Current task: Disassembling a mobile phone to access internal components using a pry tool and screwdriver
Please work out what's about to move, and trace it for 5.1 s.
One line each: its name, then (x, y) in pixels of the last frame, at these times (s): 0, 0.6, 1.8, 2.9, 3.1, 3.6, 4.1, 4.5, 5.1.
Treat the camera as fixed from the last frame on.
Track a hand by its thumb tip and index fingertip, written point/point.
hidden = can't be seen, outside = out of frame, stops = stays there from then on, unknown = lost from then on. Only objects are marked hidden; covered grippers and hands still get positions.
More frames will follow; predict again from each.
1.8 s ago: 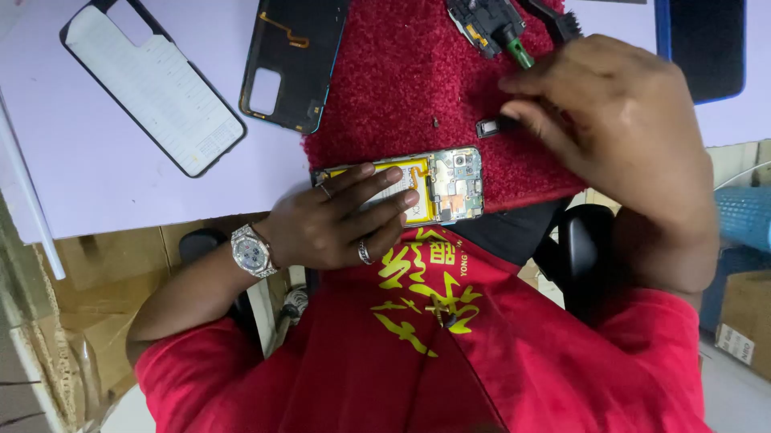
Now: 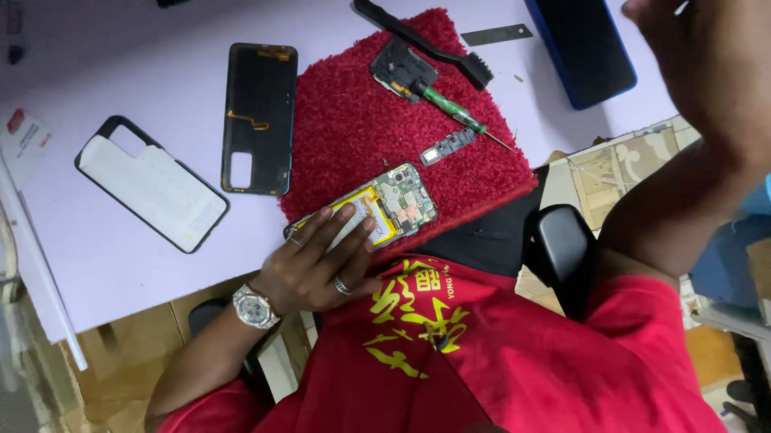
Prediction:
green-handled screwdriver: (455, 111) (455, 111) (455, 111) (505, 141) (484, 177) (470, 181) (470, 181) (471, 181) (466, 199)
flat metal pry blade: (496, 35) hidden (432, 193) (381, 98) stops
left hand: (386, 285)/(372, 242) (394, 261)/(374, 232) (369, 244)/(378, 230) (368, 240)/(401, 222) (365, 240)/(403, 224) (369, 239)/(403, 224) stops
right hand: (626, 11)/(646, 1) (508, 97)/(500, 68) (447, 189)/(443, 179) (487, 144)/(505, 97) (460, 172)/(498, 142) (445, 181)/(467, 165) (446, 180)/(474, 169) (448, 181)/(471, 168) (436, 230)/(459, 188)

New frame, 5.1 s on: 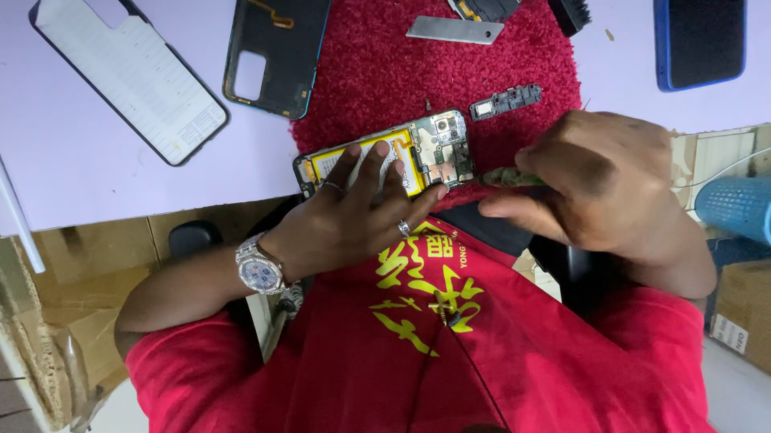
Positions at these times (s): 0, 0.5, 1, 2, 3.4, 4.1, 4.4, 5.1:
green-handled screwdriver: (520, 178) (517, 186) (510, 186) (537, 176) (573, 71) (474, 9) outside outside
flat metal pry blade: (454, 30) (454, 30) (454, 30) (454, 30) (454, 30) (454, 30) (444, 36) (491, 66)
left hand: (400, 202)/(438, 191) (403, 204)/(440, 189) (402, 201)/(441, 190) (401, 206)/(437, 190) (396, 82)/(390, 86) (423, 201)/(420, 157) (427, 209)/(425, 163) (427, 206)/(428, 164)
right hand: (486, 209)/(522, 165) (491, 212)/(507, 163) (511, 196)/(511, 175) (504, 185)/(513, 158) (584, 80)/(627, 41) (508, 8)/(525, 9) (470, 39)/(488, 18) (540, 64)/(514, 59)

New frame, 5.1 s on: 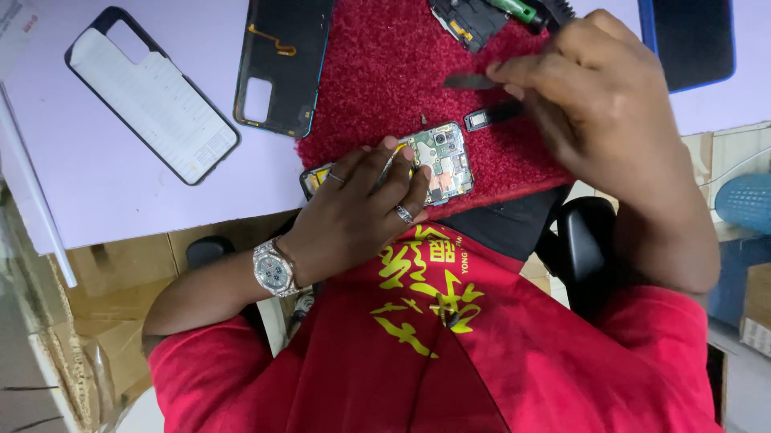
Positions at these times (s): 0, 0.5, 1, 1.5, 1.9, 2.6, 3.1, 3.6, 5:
flat metal pry blade: (476, 82) (496, 127) (465, 125) (446, 125) (440, 114) (430, 98) (438, 115) hidden hidden
left hand: (426, 215)/(424, 175) (427, 215)/(423, 173) (426, 213)/(416, 176) (426, 211)/(414, 179) (424, 209)/(416, 178) (427, 210)/(416, 178) (426, 208)/(414, 178) (425, 212)/(414, 176) (424, 219)/(408, 173)
right hand: (523, 77)/(498, 74) (537, 121)/(513, 119) (499, 116)/(471, 114) (475, 116)/(450, 112) (457, 111)/(444, 113) (457, 62)/(422, 88) (481, 86)/(450, 100) (465, 129)/(452, 125) (444, 102)/(431, 106)

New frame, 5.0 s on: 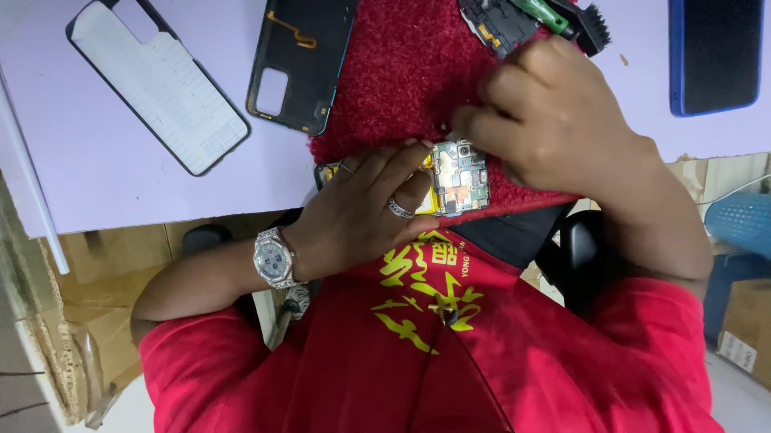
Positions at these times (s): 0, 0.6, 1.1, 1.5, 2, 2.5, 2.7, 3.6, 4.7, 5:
flat metal pry blade: hidden (461, 112) (457, 111) (456, 109) (459, 110) (461, 108) (460, 115) (472, 120) (470, 113) (470, 126)
left hand: (436, 225)/(424, 177) (438, 188)/(427, 157) (433, 155)/(421, 160) (432, 155)/(418, 163) (426, 145)/(419, 157) (403, 61)/(395, 75) (386, 65)/(386, 86) (453, 226)/(438, 149) stops
right hand: (472, 110)/(457, 112) (495, 66)/(458, 87) (492, 70)/(453, 85) (493, 71)/(452, 84) (494, 74)/(455, 81) (492, 71)/(456, 81) (487, 74)/(460, 83) (505, 80)/(469, 97) (499, 76)/(466, 102) (519, 158)/(485, 151)

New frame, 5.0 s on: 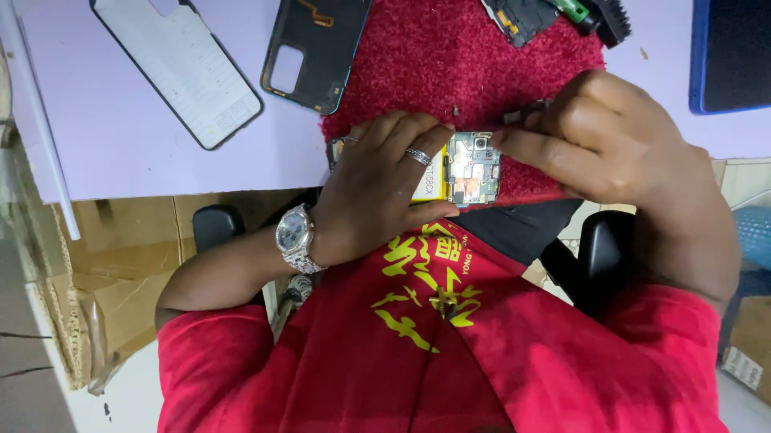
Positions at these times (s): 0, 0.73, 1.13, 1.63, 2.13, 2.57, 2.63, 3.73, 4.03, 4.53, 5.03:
opened phone with yellow-edged battery: (414, 170) (414, 168) (414, 169) (415, 169) (416, 167) (414, 169) (416, 168) (397, 132) (399, 135) (398, 134) (395, 131)
flat metal pry blade: (484, 107) (482, 144) (477, 156) (485, 129) (488, 123) (481, 129) (480, 129) (473, 100) (481, 95) (479, 79) (480, 80)
left hand: (460, 210)/(450, 131) (461, 210)/(449, 132) (461, 211)/(448, 133) (463, 210)/(453, 133) (460, 212)/(454, 133) (458, 211)/(454, 132) (457, 213)/(455, 134) (431, 181)/(429, 143) (442, 189)/(435, 152) (453, 211)/(436, 137) (450, 161)/(435, 104)
right hand: (533, 140)/(498, 132) (509, 164)/(513, 162) (499, 196)/(511, 196) (526, 113)/(497, 119) (542, 89)/(505, 109) (525, 129)/(499, 126) (524, 124)/(494, 117) (520, 95)/(488, 89) (541, 77)/(480, 82) (493, 51)/(475, 70) (495, 53)/(483, 63)

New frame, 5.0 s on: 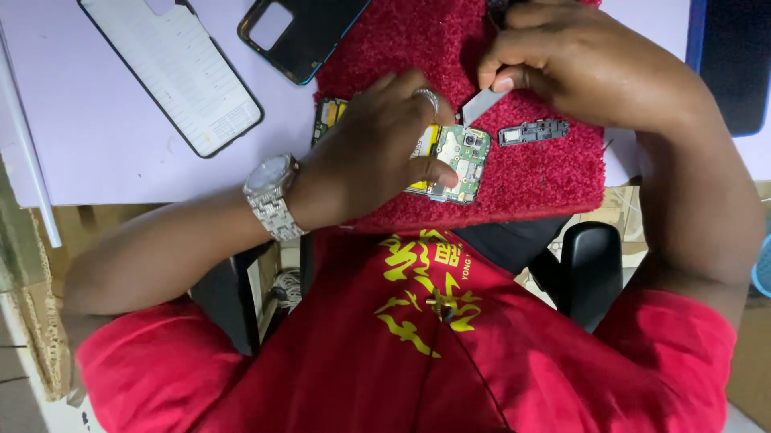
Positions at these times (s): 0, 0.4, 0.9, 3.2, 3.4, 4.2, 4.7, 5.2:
green-handled screwdriver: hidden hidden hidden hidden (581, 55) (551, 110) (549, 111) (538, 137)
flat metal pry blade: (484, 103) (485, 100) (483, 103) (504, 83) stops
left hand: (453, 181)/(440, 125) (440, 173)/(438, 118) (456, 204)/(435, 125) (443, 222)/(439, 121) stops

